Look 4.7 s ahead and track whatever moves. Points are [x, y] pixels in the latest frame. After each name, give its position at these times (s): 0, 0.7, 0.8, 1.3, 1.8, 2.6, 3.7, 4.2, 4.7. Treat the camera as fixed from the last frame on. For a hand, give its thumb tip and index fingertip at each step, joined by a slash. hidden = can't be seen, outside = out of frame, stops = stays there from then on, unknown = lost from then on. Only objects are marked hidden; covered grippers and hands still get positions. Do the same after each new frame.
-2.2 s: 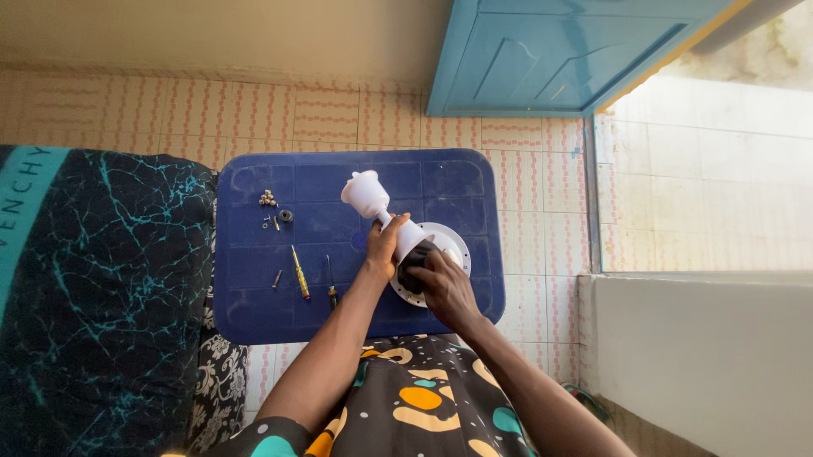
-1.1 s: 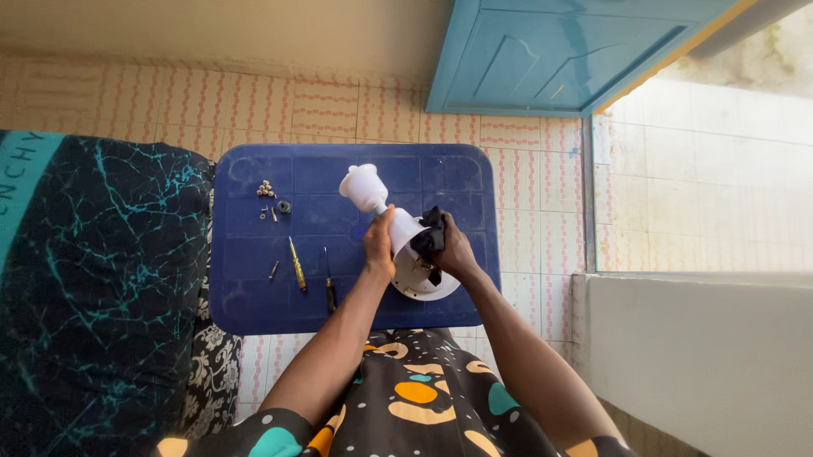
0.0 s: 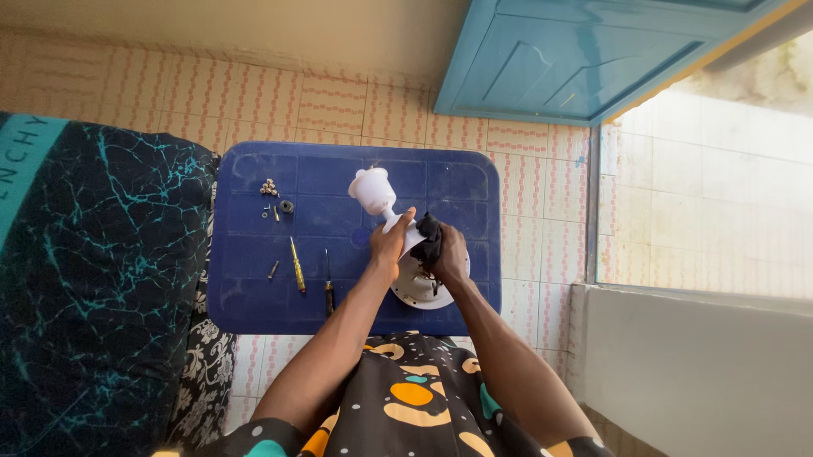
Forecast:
black cloth: [428, 240] [422, 238] [420, 238] [444, 262] [442, 271] [448, 256] [454, 255] [449, 272] [435, 283]
left hand: [412, 215]/[406, 223] [403, 217]/[406, 219] [405, 216]/[407, 219] [414, 213]/[410, 216] [411, 212]/[409, 215] [379, 244]/[377, 244] [420, 280]/[399, 258] [420, 274]/[399, 260] [406, 273]/[399, 256]
right hand: [420, 249]/[430, 231] [418, 240]/[424, 226] [418, 243]/[429, 228] [439, 259]/[448, 245] [465, 258]/[449, 253] [453, 261]/[475, 231] [456, 251]/[450, 231] [448, 282]/[452, 252] [432, 298]/[440, 266]

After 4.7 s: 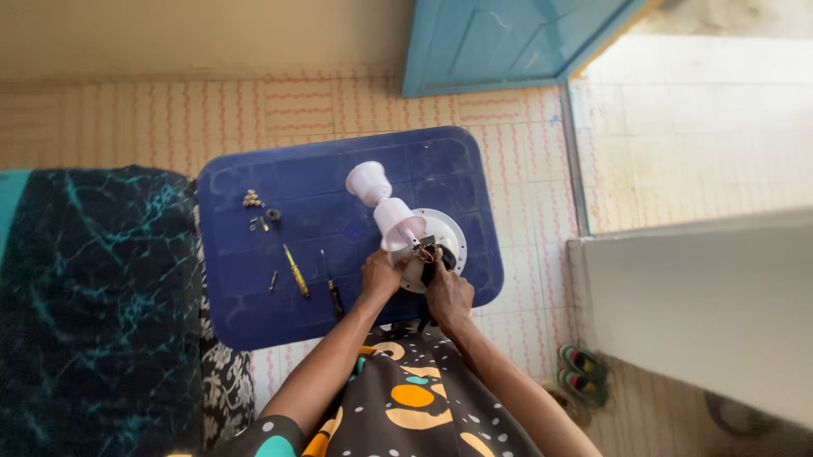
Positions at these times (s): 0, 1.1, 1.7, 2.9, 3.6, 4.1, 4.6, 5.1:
black cloth: [437, 264] [429, 269] [454, 279] [455, 227] [446, 263] [445, 213] [431, 203] [457, 218]
white ceiling fan motor with downrod and canopies: [403, 228] [420, 224] [417, 223] [385, 217] [384, 212] [389, 216] stops
left hand: [407, 259]/[396, 243] [417, 254]/[399, 225] [415, 253]/[395, 222] [389, 270]/[401, 272] [390, 265]/[400, 266] [396, 268]/[379, 266] [400, 273]/[391, 269] [400, 273]/[406, 272]
right hand: [437, 279]/[440, 247] [430, 288]/[431, 251] [454, 303]/[461, 266] [462, 231]/[438, 212] [451, 276]/[440, 260] [456, 212]/[430, 205] [446, 214]/[413, 202] [467, 235]/[444, 209]

